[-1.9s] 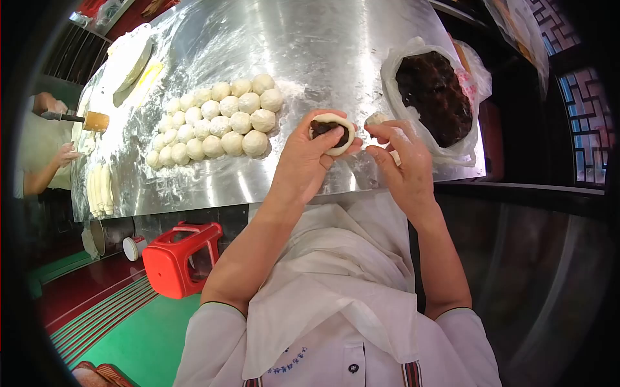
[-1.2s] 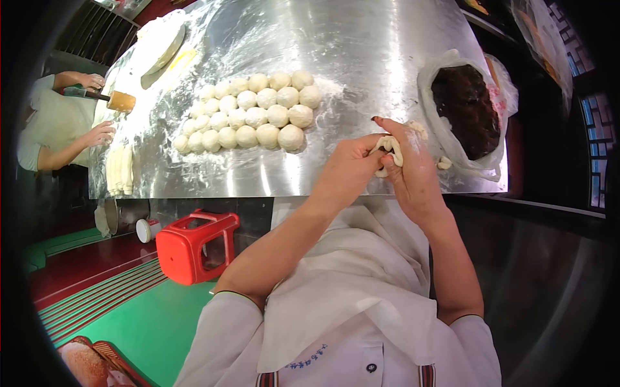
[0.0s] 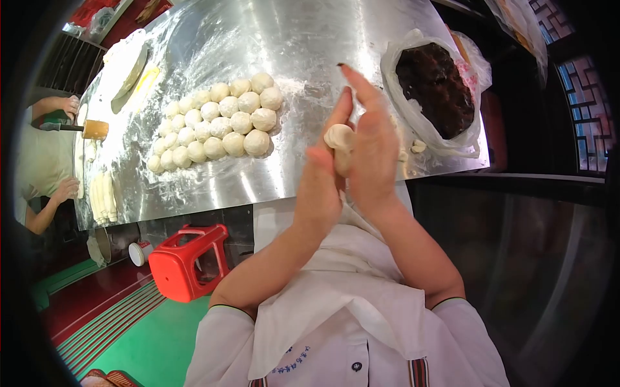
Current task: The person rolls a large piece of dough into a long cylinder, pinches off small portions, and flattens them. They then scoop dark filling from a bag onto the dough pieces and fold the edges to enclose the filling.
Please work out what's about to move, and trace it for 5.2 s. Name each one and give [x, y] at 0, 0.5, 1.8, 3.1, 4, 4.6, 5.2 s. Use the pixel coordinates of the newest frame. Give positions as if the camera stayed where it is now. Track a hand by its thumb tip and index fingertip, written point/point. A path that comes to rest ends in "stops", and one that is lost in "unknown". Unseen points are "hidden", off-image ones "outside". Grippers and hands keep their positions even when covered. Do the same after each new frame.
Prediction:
filled dough ball: [340, 143] [332, 173] [282, 80] stops
filled dough ball: [382, 117] [382, 117] [335, 153] [341, 146] [346, 151] [364, 116] [351, 125]
lump of dark filling: hidden hidden hidden hidden [443, 84] [366, 108] [350, 122]
left hand: [296, 130]/[333, 106] [322, 118]/[354, 149] [334, 150]/[345, 126] [353, 140]/[345, 131] [359, 146]/[367, 135] [364, 108]/[377, 99] [350, 122]/[359, 104]
right hand: [366, 114]/[350, 83] [334, 156]/[337, 152] [398, 138]/[403, 134] [372, 151]/[376, 132] [445, 91]/[447, 80] [381, 126]/[380, 104] [385, 135]/[359, 115]

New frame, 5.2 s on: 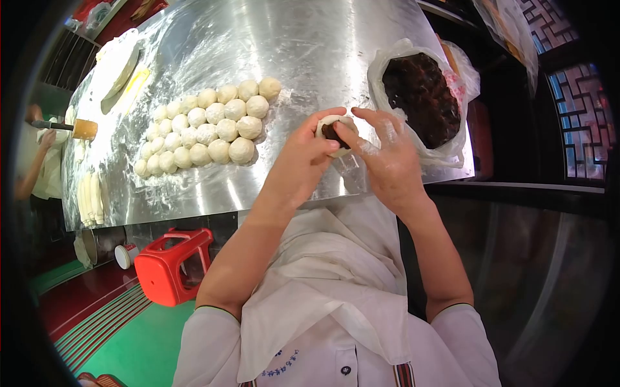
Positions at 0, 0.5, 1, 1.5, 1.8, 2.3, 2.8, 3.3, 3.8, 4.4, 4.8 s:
filled dough ball: [335, 135] [348, 154] [337, 153] [349, 152] [314, 158] [315, 181] [205, 102] [168, 98] stops
long dough log: hidden hidden hidden hidden hidden hidden hidden hidden [96, 193] [130, 145] [102, 147]
lump of dark filling: [334, 134] [348, 159] [336, 153] hidden hidden hidden hidden hidden hidden hidden hidden
left hand: [334, 133]/[344, 115] [344, 143]/[360, 138] [333, 147]/[354, 140] [326, 138]/[352, 167] [272, 112]/[305, 93] [304, 124]/[338, 143] [196, 85]/[217, 74] [166, 86]/[165, 87] [101, 189]/[92, 197] [133, 146]/[122, 135] [112, 147]/[101, 150]
right hand: [368, 146]/[343, 126] [330, 181]/[343, 129] [336, 165]/[330, 134] [333, 151]/[344, 133] [297, 157]/[302, 126] [315, 168]/[316, 163] [367, 145]/[368, 136] [374, 145]/[375, 136] [375, 142]/[374, 137] [378, 142]/[377, 138] [373, 142]/[372, 133]

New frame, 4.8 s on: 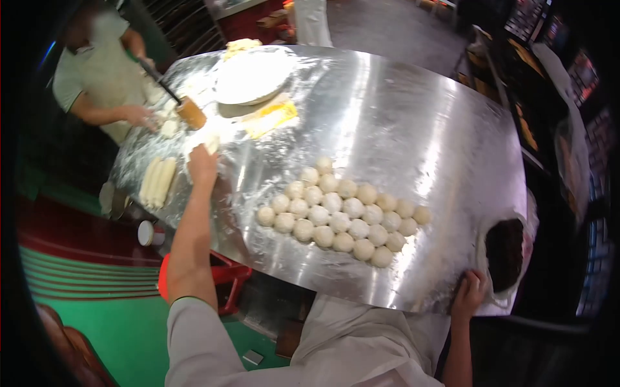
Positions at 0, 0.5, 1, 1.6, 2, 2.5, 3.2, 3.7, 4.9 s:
long dough log: [205, 147] [357, 124] [406, 134] [481, 208] [438, 278] [431, 289] [421, 285] [451, 285] [441, 285]
left hand: [217, 155]/[203, 149] [359, 137]/[355, 109] [409, 137]/[398, 115] [477, 225]/[476, 198] [428, 295]/[441, 262] [427, 301]/[445, 276] [370, 296]/[393, 283] [466, 280]/[461, 276] [448, 257]/[451, 265]
right hand: [466, 282]/[469, 276] [466, 283]/[469, 277] [470, 283]/[473, 277] [464, 262]/[473, 246] [430, 288]/[446, 261] [427, 295]/[437, 272] [450, 290]/[456, 278] [461, 294]/[471, 264] [443, 280]/[453, 268]

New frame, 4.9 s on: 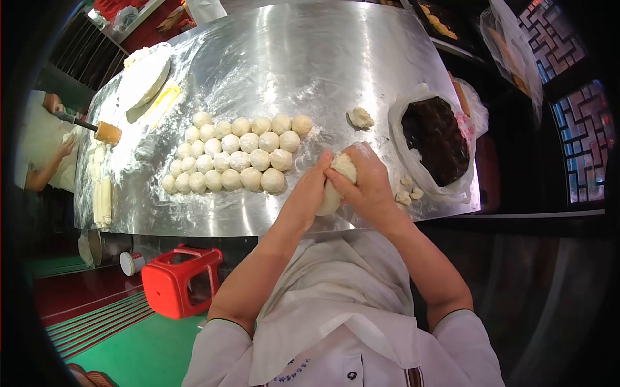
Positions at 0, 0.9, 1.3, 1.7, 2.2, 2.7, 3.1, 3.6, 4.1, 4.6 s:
long dough log: [334, 186] [335, 192] [317, 189] [335, 197] [312, 193] [338, 194] [321, 193] [351, 207] hidden hidden
dough portion: hidden hidden hidden hidden hidden hidden hidden [367, 181] [369, 162] [369, 162]
left hand: [326, 151]/[346, 162] [324, 160]/[347, 180] [317, 147]/[325, 144] [324, 164]/[343, 169] [311, 149]/[321, 147] [329, 167]/[347, 187] [320, 160]/[337, 165] [339, 182]/[353, 203] [343, 202]/[340, 173] [355, 199]/[356, 170]
right hand: [326, 177]/[340, 161] [323, 177]/[336, 165] [348, 169]/[362, 145] [320, 187]/[339, 161] [332, 183]/[343, 148] [325, 189]/[340, 169] [331, 190]/[340, 156] [350, 186]/[363, 166] [371, 180]/[377, 160] [375, 192]/[376, 180]

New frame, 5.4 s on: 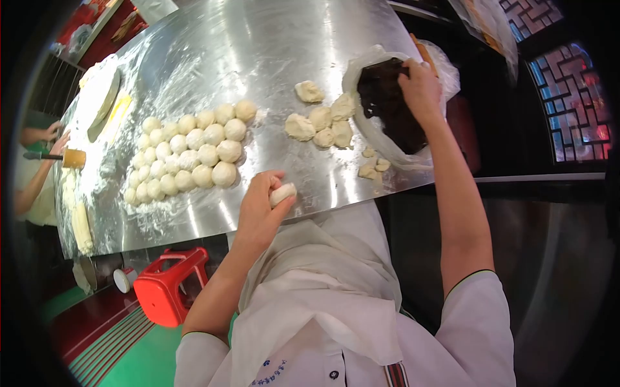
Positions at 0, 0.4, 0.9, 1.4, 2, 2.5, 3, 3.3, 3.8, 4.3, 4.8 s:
filled dough ball: [283, 195] [279, 181] [274, 179] [291, 190] [287, 197] [306, 194] [266, 205] [270, 212] [180, 102] [170, 112] [163, 119]
dough portion: [299, 127] [299, 127] [299, 127] [299, 127] [299, 127] [299, 127] [299, 127] [299, 127] [299, 127] [299, 127] [290, 158]
lump of dark filling: hidden [337, 127] [277, 173] [293, 186] [289, 193] hidden hidden hidden hidden hidden hidden
left hand: [287, 197]/[279, 193] [286, 176]/[295, 165] [288, 176]/[291, 155] [272, 178]/[295, 160] [273, 177]/[303, 177] [271, 189]/[302, 207] [277, 191]/[295, 164] [243, 158]/[295, 175] [187, 102]/[191, 96] [190, 99]/[190, 88] [294, 168]/[288, 151]
right hand: [402, 75]/[405, 64] [336, 146]/[334, 119] [300, 191]/[292, 171] [297, 208]/[304, 152] [287, 201]/[286, 181] [290, 198]/[300, 182] [290, 172]/[285, 120] [271, 201]/[275, 186] [336, 174]/[335, 159] [342, 165]/[349, 159] [343, 169]/[348, 166]

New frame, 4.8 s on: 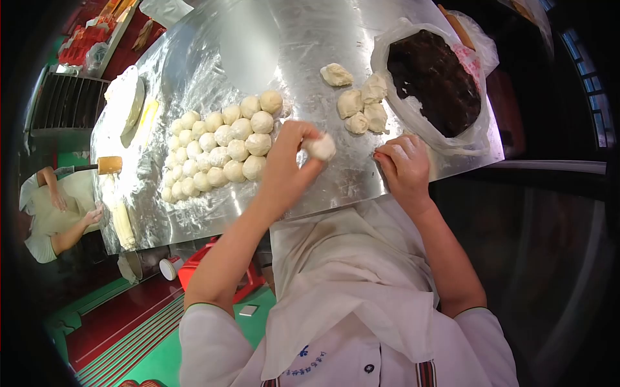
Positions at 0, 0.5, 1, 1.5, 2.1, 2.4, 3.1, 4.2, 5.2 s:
dough portion: [320, 147] [320, 161] [321, 174] [310, 187] [336, 165] [326, 148] [325, 164] hidden [306, 193]
lump of dark filling: hidden hidden hidden hidden [380, 134] [325, 151] [323, 168] hidden hidden
left hand: [323, 159]/[315, 141] [345, 168]/[339, 133] [330, 180]/[330, 146] [321, 193]/[311, 181] [333, 160]/[343, 146] [326, 156]/[336, 138] [304, 157]/[325, 135] [310, 177]/[355, 184] [274, 160]/[311, 153]
right hand: [377, 157]/[382, 153] [384, 158]/[388, 151] [466, 96]/[471, 94] [445, 96]/[459, 80] [388, 153]/[388, 124] [344, 167]/[343, 152] [360, 187]/[361, 129] [333, 186]/[329, 161] [300, 173]/[303, 158]

